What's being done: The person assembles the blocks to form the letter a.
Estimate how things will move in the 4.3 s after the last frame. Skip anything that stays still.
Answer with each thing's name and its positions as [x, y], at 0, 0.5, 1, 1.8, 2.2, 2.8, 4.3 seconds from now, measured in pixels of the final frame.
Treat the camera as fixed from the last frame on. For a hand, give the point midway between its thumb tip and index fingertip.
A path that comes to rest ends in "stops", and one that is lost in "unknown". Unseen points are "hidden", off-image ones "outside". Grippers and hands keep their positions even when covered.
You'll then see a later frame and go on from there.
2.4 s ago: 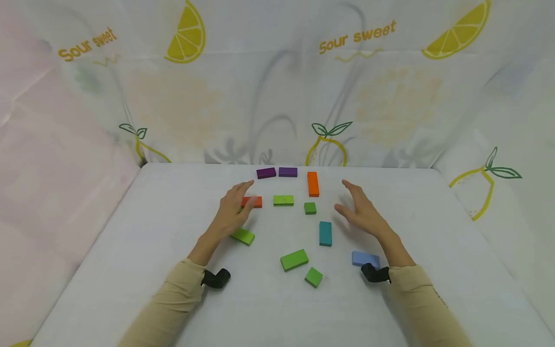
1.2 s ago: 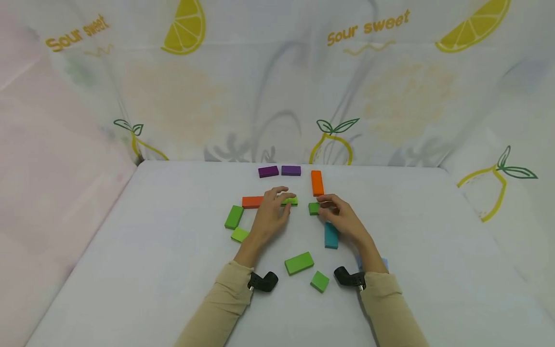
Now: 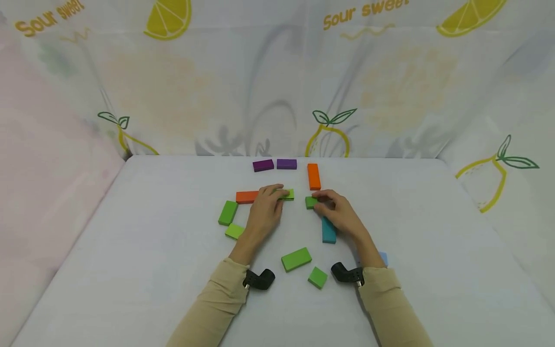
lime green rectangular block: [284, 195] [285, 195] [288, 197] [292, 201] stops
left hand: [280, 197] [281, 199] [283, 201] [287, 204] stops
right hand: [310, 201] [311, 200] [311, 200] [310, 199] [309, 199] [309, 200] [315, 174]

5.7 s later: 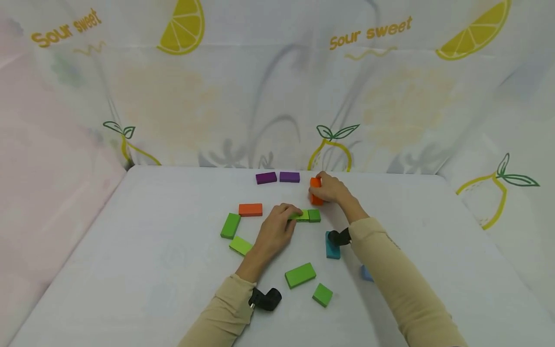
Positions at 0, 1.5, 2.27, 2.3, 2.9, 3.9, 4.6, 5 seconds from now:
right hand: [310, 183] [306, 187] [305, 188] [304, 188] [304, 189] [314, 197] [310, 209] [310, 209]

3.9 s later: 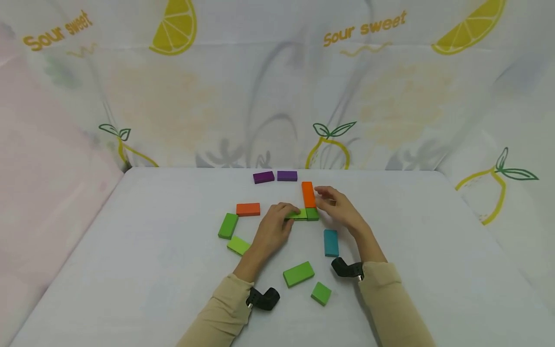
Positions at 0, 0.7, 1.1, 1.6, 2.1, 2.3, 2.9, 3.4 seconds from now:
left hand: [291, 218] [292, 218] [292, 218] [292, 218] [294, 218] [295, 218] [291, 202] [283, 186]
right hand: [311, 196] [307, 207] stops

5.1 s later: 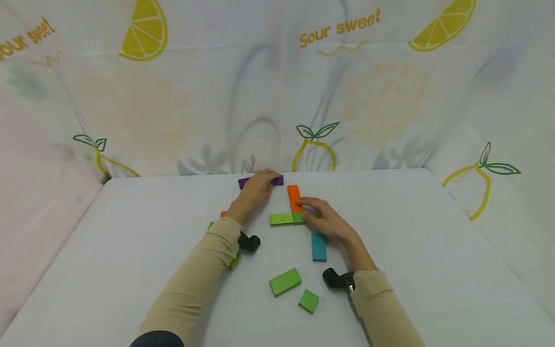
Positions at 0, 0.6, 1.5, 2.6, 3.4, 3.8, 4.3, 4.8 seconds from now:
left hand: [271, 180] [272, 182] [274, 186] [275, 187] [252, 179] [243, 182] stops

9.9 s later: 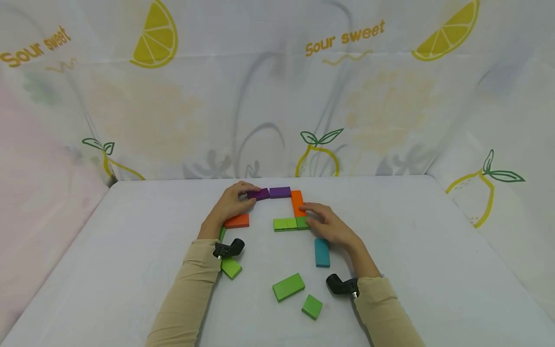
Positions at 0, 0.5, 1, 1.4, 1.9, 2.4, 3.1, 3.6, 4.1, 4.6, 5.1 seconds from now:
left hand: [253, 196] [253, 196] [253, 196] [253, 196] [254, 196] [252, 190] [241, 210] [235, 222] [233, 222] [234, 223] [238, 225]

